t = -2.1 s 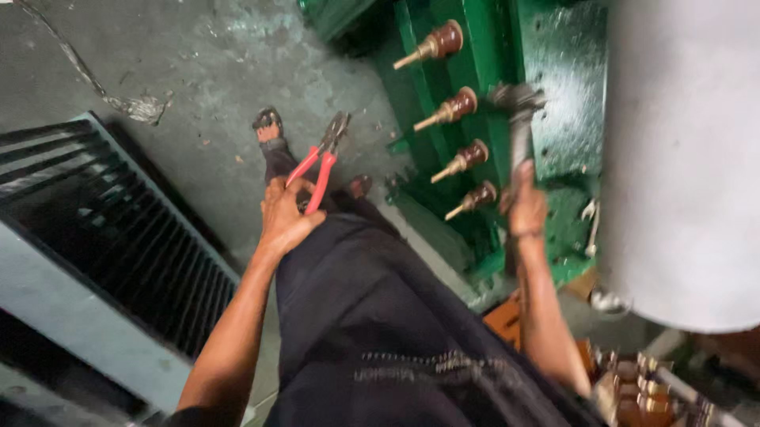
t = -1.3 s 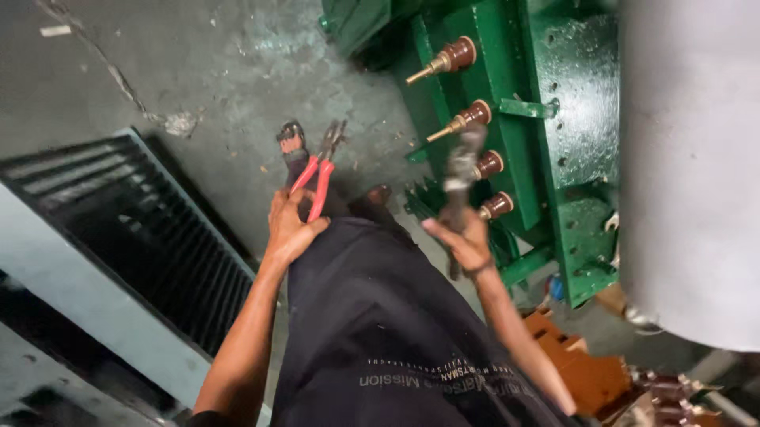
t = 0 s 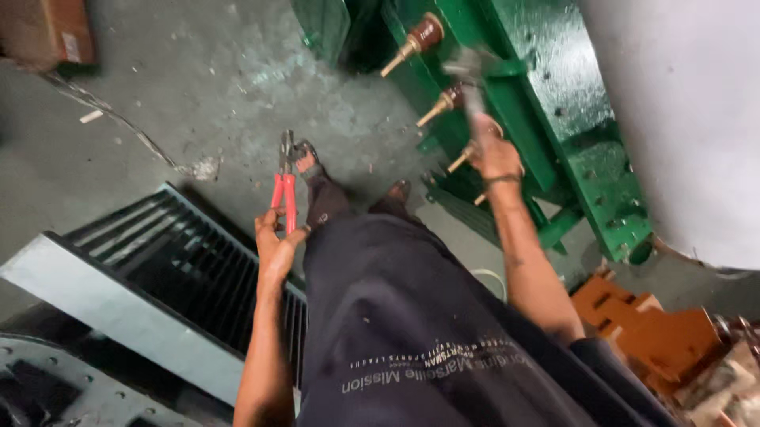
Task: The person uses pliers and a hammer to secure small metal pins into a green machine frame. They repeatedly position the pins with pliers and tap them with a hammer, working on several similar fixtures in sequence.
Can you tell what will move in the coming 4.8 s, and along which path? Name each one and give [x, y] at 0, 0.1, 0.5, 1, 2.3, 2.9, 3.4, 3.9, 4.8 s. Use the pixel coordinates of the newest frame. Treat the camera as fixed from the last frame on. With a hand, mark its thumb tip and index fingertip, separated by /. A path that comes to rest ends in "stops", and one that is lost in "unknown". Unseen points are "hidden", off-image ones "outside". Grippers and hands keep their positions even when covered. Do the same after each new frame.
red-handled pliers: [285, 180] [281, 179] [295, 171] [263, 178] [240, 163] [255, 141] [248, 153] [255, 151] [427, 73]
ball-peen hammer with metal handle: [477, 116] [463, 144] [479, 136] outside outside outside outside outside [439, 255]
left hand: [310, 224]/[290, 204] [309, 223]/[287, 203] [316, 216]/[295, 196] [287, 219]/[267, 200] [267, 202]/[250, 188] [274, 183]/[258, 165] [270, 193]/[253, 177] [280, 194]/[261, 176] [391, 142]/[395, 105]
right hand: [461, 122]/[455, 160] [464, 128]/[460, 170] [454, 135]/[470, 166] outside outside outside outside outside [428, 260]/[437, 283]

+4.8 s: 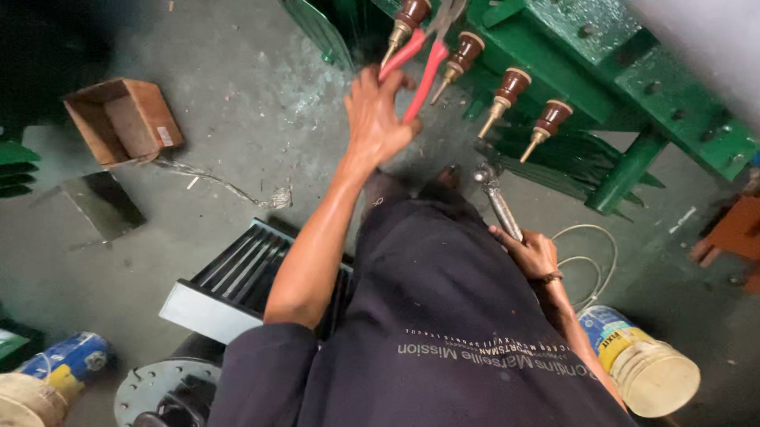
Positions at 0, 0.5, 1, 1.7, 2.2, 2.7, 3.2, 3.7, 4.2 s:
red-handled pliers: [427, 45] [490, 41] [491, 62] [545, 5] outside outside outside outside outside
ball-peen hammer with metal handle: [507, 223] [528, 225] [538, 233] [660, 86] [617, 126] [633, 126] outside outside [627, 3]
left hand: [414, 128]/[406, 90] [491, 89]/[479, 52] [486, 83]/[475, 51] [511, 89]/[497, 55] [521, 88]/[501, 51] [519, 86]/[498, 51] [537, 66]/[519, 38] [550, 38]/[531, 25] [521, 49]/[514, 34]
right hand: [495, 232]/[513, 252] [514, 228]/[532, 250] [526, 236]/[541, 257] [690, 103]/[636, 129] [607, 131]/[621, 147] [660, 140]/[618, 166] [722, 9]/[680, 44] outside/[702, 21] [650, 1]/[628, 59]

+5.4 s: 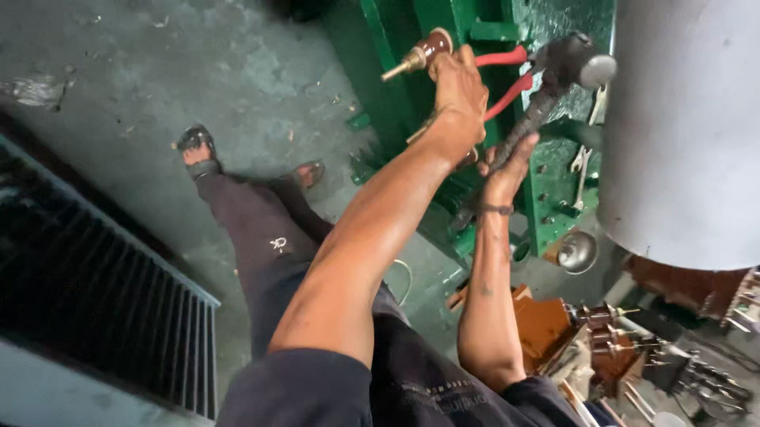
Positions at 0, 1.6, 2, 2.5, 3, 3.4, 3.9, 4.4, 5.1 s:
red-handled pliers: [513, 71] hidden [489, 77] [469, 68] [465, 67] [457, 115] [441, 164] [426, 169] [438, 179]
ball-peen hammer with metal handle: [528, 125] [506, 200] [525, 173] [524, 154] [529, 150] [558, 191] stops
right hand: [545, 136]/[507, 147] [506, 212]/[469, 204] [536, 190]/[494, 183] [499, 149]/[504, 161] [495, 145]/[514, 156] [515, 151]/[505, 139] [500, 138]/[459, 135] [481, 144]/[449, 158] [475, 154]/[465, 160]

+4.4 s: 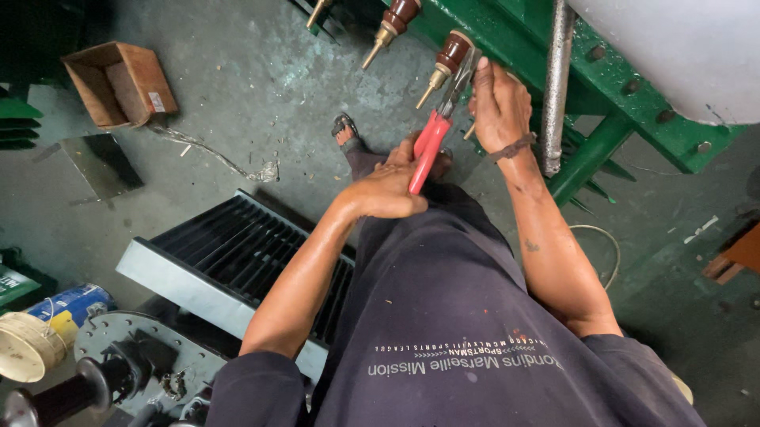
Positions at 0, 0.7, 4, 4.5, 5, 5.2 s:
red-handled pliers: [442, 119] [437, 126] hidden hidden outside outside
ball-peen hammer with metal handle: [557, 77] [557, 77] [552, 90] [552, 71] [569, 87] [560, 119]
right hand: [488, 60]/[477, 92] [472, 78]/[475, 89] [544, 114]/[567, 126] [527, 73]/[556, 64] [535, 129]/[548, 138] [565, 127]/[557, 149]

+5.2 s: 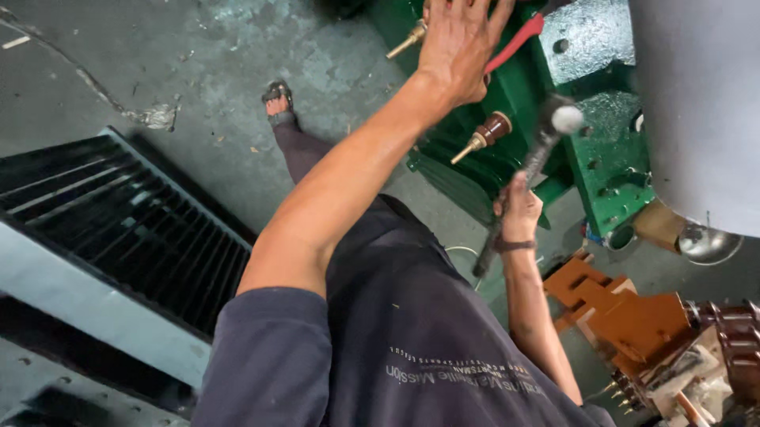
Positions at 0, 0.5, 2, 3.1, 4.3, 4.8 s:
red-handled pliers: [528, 21] [519, 2] outside [571, 87] [602, 56] [602, 56]
ball-peen hammer with metal handle: [528, 176] [585, 103] [551, 134] [513, 233] [570, 50] [564, 51]
left hand: [474, 71]/outside [480, 79]/outside [472, 75]/outside [508, 89]/[512, 84] [532, 122]/[532, 133] [524, 104]/[530, 106]
right hand: [532, 183]/[514, 197] [611, 107]/[566, 109] [573, 129]/[534, 149] [497, 230]/[490, 248] [607, 26]/[559, 51] [600, 10]/[561, 41]

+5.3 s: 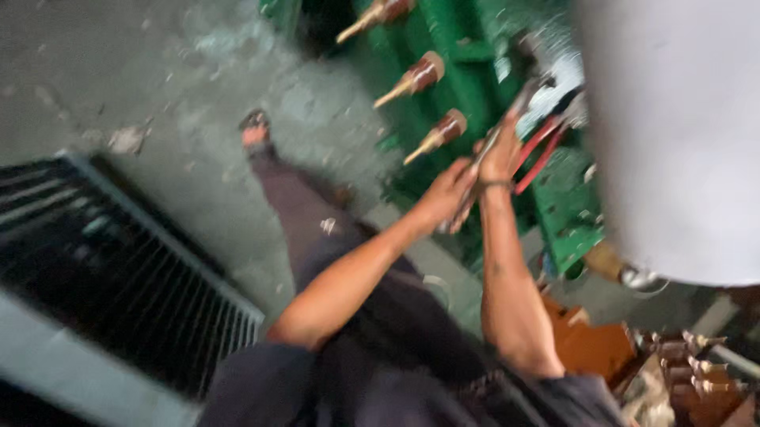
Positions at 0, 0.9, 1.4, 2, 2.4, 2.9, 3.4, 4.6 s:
ball-peen hammer with metal handle: [496, 136] [449, 246] [370, 313] [399, 345] [458, 328] [484, 294] [514, 251] [506, 236]
left hand: [491, 165]/[498, 175] [479, 83]/[486, 60] [485, 89]/[485, 95] [440, 178]/[442, 174] [514, 230]/[529, 226] [448, 222]/[453, 217] [478, 242]/[500, 236] unknown
right hand: [543, 90]/[508, 115] [429, 246]/[439, 256] [354, 314]/[346, 335] [407, 320]/[389, 338] [460, 309]/[449, 328] [474, 288]/[475, 300] [508, 245]/[509, 256] [497, 230]/[511, 231]

